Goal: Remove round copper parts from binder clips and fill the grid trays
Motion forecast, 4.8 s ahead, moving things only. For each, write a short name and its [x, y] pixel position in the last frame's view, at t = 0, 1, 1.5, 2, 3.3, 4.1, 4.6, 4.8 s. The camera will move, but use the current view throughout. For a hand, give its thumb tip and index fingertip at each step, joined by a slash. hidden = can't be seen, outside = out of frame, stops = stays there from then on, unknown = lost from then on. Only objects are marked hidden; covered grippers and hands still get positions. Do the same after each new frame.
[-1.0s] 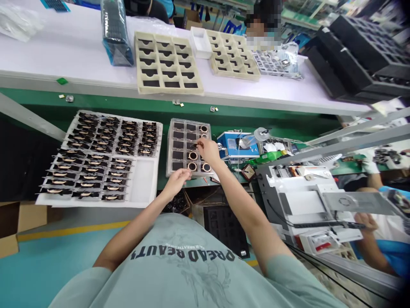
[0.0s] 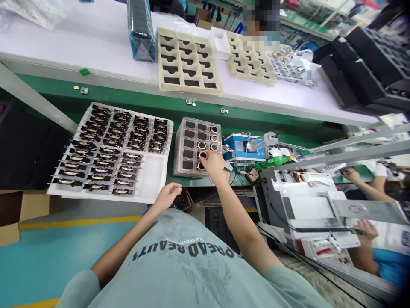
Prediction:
black binder clip bunch: [157, 147] [158, 148] [158, 148] [194, 168] [202, 182] [217, 210] [218, 214] [222, 211]
round copper part: hidden hidden hidden hidden [209, 187] [218, 219] [220, 227] [214, 229]
left hand: [182, 189]/[182, 188] [157, 154]/[160, 153] [155, 153]/[158, 153] [194, 172]/[194, 172] [210, 189]/[201, 185] [217, 222]/[217, 205] [220, 228]/[221, 212] [215, 228]/[214, 212]
right hand: [203, 157]/[206, 154] [202, 156]/[202, 158] [200, 158]/[201, 157] [202, 176]/[194, 180] [200, 213]/[201, 218] [225, 203]/[218, 197] [225, 210]/[218, 214] [225, 206]/[221, 210]

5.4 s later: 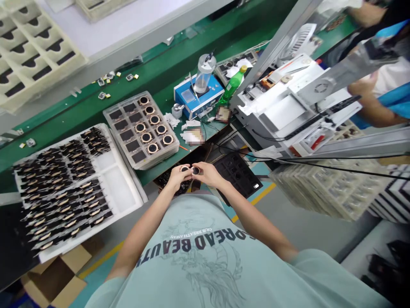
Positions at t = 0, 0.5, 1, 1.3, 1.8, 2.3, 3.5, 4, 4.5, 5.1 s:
round copper part: [195, 170] [225, 148] [213, 148] [162, 132] [133, 124] [130, 128] [134, 117] stops
round copper part: [184, 169] [199, 151] [179, 168] [155, 188] [128, 201] [123, 186] [127, 122] [128, 104] stops
black binder clip bunch: [99, 147] [99, 147] [99, 147] [99, 147] [99, 147] [99, 147] [96, 159] [123, 156] [160, 151] [166, 172]
left hand: [195, 170]/[190, 166] [206, 150]/[200, 147] [189, 165]/[185, 166] [160, 184]/[159, 183] [131, 198]/[133, 192] [118, 186]/[121, 181] [97, 165]/[100, 162] unknown
right hand: [193, 176]/[190, 168] [225, 147]/[223, 144] [212, 148]/[210, 149] [161, 136]/[160, 132] [133, 122]/[133, 124] [130, 133]/[129, 131] [122, 124]/[123, 122] [115, 119]/[112, 123] [166, 151]/[170, 163] [173, 189]/[178, 185]

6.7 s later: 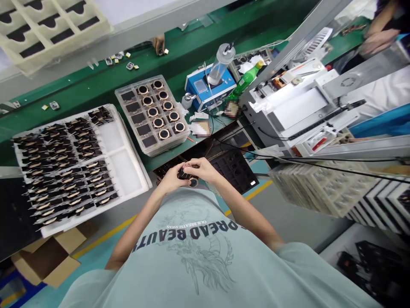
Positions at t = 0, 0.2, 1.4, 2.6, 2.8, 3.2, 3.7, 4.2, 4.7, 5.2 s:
round copper part: [189, 179] [193, 183] [245, 134] [159, 103] [140, 112] [138, 125] [138, 121] stops
round copper part: hidden hidden [212, 135] [158, 177] [151, 180] [144, 181] [138, 167] [148, 138] stops
black binder clip bunch: [101, 116] [101, 116] [101, 116] [101, 116] [101, 116] [101, 116] [101, 116] [101, 116] [104, 122] [105, 170]
right hand: [183, 170]/[183, 170] [185, 169]/[184, 171] [250, 131]/[245, 130] [160, 108]/[157, 108] [140, 111]/[137, 112] [137, 125]/[139, 127] [136, 145]/[128, 140] [143, 138]/[141, 138] stops

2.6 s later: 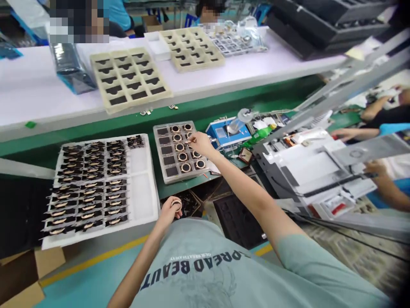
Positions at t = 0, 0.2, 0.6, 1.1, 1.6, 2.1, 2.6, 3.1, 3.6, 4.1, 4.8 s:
round copper part: [191, 139] [173, 143] [167, 152] [168, 148] stops
round copper part: [176, 204] [168, 207] [162, 206] [160, 191] [173, 165] [173, 164] [171, 162] [170, 156] stops
black binder clip bunch: [135, 142] [135, 142] [135, 142] [135, 142] [135, 142] [139, 144] [134, 187] [153, 198] [194, 192] [198, 188] [202, 188]
left hand: [181, 205]/[181, 203] [172, 206]/[173, 203] [163, 207]/[163, 202] [159, 193]/[157, 187] [149, 162]/[149, 160] [139, 149]/[139, 147] [135, 186]/[139, 186] [156, 199]/[159, 197] [197, 195]/[196, 198] [206, 191]/[199, 187] [211, 191]/[203, 187]
right hand: [191, 144]/[189, 143] [174, 143]/[171, 142] [168, 153]/[168, 154] [165, 170]/[159, 165] [172, 165]/[169, 164] [170, 167]/[169, 165] [169, 165]/[168, 165] [172, 176]/[169, 174] [203, 195]/[201, 195] [205, 199]/[205, 196] [197, 209]/[201, 220]

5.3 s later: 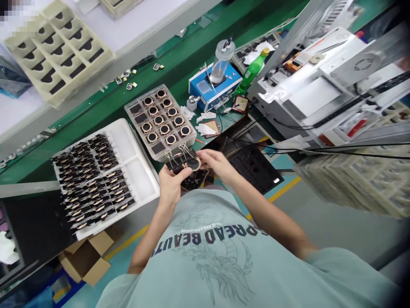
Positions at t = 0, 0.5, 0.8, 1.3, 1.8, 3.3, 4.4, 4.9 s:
black binder clip bunch: [182, 162] [185, 169] [195, 173] [213, 159] hidden hidden hidden hidden
round copper part: [195, 163] [201, 173] [208, 178] [191, 174] [211, 159] [205, 144] [161, 152] [158, 153]
round copper part: hidden hidden hidden [178, 175] [199, 158] [182, 153] [144, 192] [144, 190]
left hand: [194, 169]/[183, 158] [200, 177]/[187, 159] [207, 183]/[199, 166] [192, 176]/[184, 164] [211, 159]/[204, 152] [202, 147]/[200, 150] [147, 186]/[151, 186] [146, 184]/[150, 183]
right hand: [197, 156]/[192, 157] [194, 149]/[190, 151] [188, 167]/[190, 166] [202, 163]/[204, 158] [210, 165]/[205, 152] [206, 151]/[204, 106] [160, 151]/[158, 150] [158, 151]/[157, 152]

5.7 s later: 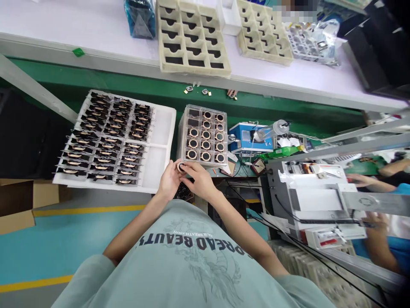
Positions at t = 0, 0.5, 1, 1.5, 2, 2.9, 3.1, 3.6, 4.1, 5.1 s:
round copper part: [182, 167] [187, 163] [195, 123] [192, 127] [196, 118] stops
black binder clip bunch: [126, 181] [126, 181] [126, 181] [122, 184] [123, 178] [213, 168] [214, 168] [212, 166] [210, 166] [219, 195]
left hand: [173, 159]/[182, 160] [185, 162]/[184, 163] [169, 168]/[167, 167] [124, 188]/[128, 182] [122, 182]/[128, 182] [224, 171]/[216, 158] [227, 173]/[216, 157] [227, 172]/[216, 166] [222, 173]/[212, 166] [225, 205]/[224, 179]
right hand: [184, 176]/[180, 166] [190, 161]/[187, 158] [198, 124]/[196, 123] [194, 130]/[192, 128] [198, 127]/[197, 125] [222, 182]/[215, 187] [222, 184]/[215, 186] [221, 189]/[211, 188] [205, 194]/[205, 200] [228, 185]/[219, 186]

